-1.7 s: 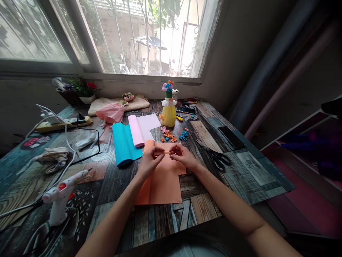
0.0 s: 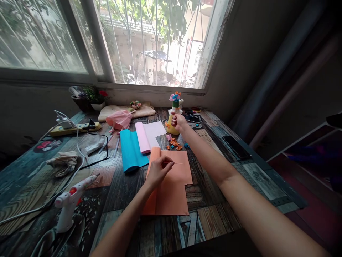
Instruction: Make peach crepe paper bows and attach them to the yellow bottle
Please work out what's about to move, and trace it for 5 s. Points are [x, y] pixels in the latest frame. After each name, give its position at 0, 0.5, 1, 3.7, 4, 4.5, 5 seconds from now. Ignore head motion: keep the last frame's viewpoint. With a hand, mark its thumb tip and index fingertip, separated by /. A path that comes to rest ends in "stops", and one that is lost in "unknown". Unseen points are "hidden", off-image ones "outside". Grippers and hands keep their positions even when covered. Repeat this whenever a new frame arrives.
small peach crepe paper strip: [176, 163] [177, 163] [192, 189] [187, 194] stops
left hand: [175, 162]/[173, 164] [176, 163]/[174, 165] [190, 186]/[190, 188] [122, 189]/[118, 180] [133, 176]/[132, 173] unknown
right hand: [173, 111]/[171, 111] [176, 126]/[174, 128] [190, 146]/[185, 149] [208, 160]/[203, 162] [205, 163]/[201, 165] [206, 163]/[202, 165] [194, 168]/[188, 170]

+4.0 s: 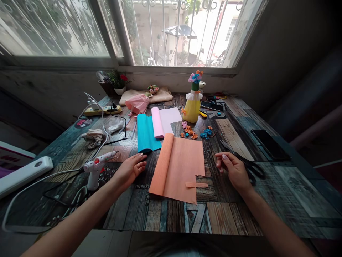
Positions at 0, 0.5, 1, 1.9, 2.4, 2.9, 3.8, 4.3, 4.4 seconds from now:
right hand: [222, 156]/[216, 157] [223, 157]/[217, 157] [207, 160]/[200, 160] [154, 229]/[145, 210] [218, 174]/[217, 177] [206, 173]/[202, 172] [233, 167]/[228, 165] [206, 145]/[202, 141] [204, 143]/[199, 140]

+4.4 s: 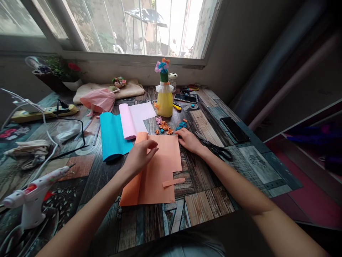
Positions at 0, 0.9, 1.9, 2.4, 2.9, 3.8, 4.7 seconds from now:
left hand: [158, 148]/[158, 147] [175, 145]/[173, 146] [177, 143]/[173, 142] [179, 141]/[172, 140] [181, 141]/[172, 140] [180, 141]/[171, 138] [177, 139]/[171, 138]
right hand: [180, 138]/[174, 136] [174, 136]/[172, 136] stops

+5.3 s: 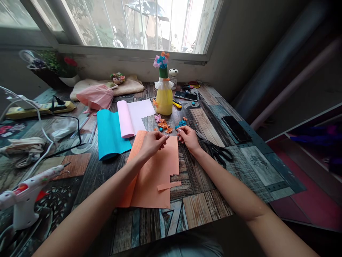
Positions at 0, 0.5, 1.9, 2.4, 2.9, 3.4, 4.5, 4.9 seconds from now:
partly rolled peach crepe paper sheet: [152, 172] [152, 172] [152, 172] [152, 172] [152, 172] [152, 172] [152, 191] [151, 185]
left hand: [171, 135]/[165, 142] [169, 156]/[170, 144] [150, 177]/[152, 185] [160, 173]/[168, 168] [146, 170]/[154, 164] [148, 177]/[149, 170] [163, 170]/[166, 172] [177, 157]/[172, 159]
right hand: [178, 128]/[178, 131] [177, 130]/[177, 131] [215, 152]/[215, 152] [170, 177]/[167, 180] [199, 142]/[204, 150] [205, 123]/[207, 123] [182, 155]/[179, 156] [179, 153]/[173, 153]

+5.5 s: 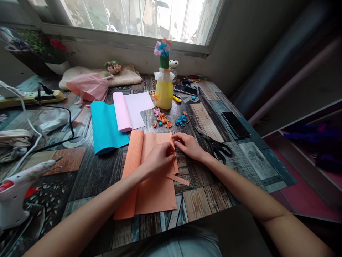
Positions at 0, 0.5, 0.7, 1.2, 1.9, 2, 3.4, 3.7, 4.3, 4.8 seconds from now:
left hand: [175, 154]/[174, 156] [174, 155]/[175, 154] [179, 154]/[174, 154] [174, 150]/[175, 148] [176, 146]/[174, 145] [176, 146]/[174, 146] [177, 144]/[172, 141] [176, 144]/[171, 142] [173, 145]/[173, 138] [173, 143]/[172, 144]

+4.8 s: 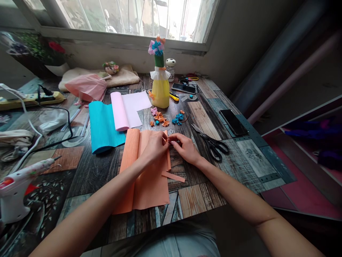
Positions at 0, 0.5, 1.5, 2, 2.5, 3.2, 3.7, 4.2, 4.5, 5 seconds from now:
left hand: [169, 142]/[168, 142] [167, 142]/[167, 144] [166, 144]/[167, 136] [166, 144]/[167, 138] [166, 144]/[167, 138] [165, 143]/[167, 137] [164, 143]/[167, 139] [163, 144]/[167, 139] [163, 144]/[167, 139] [159, 142]/[166, 142]
right hand: [173, 142]/[168, 140] [173, 143]/[168, 140] [173, 145]/[170, 148] [175, 152]/[169, 153] [173, 161]/[167, 162] [174, 157]/[165, 154] [171, 149]/[171, 151] [171, 154]/[164, 153] stops

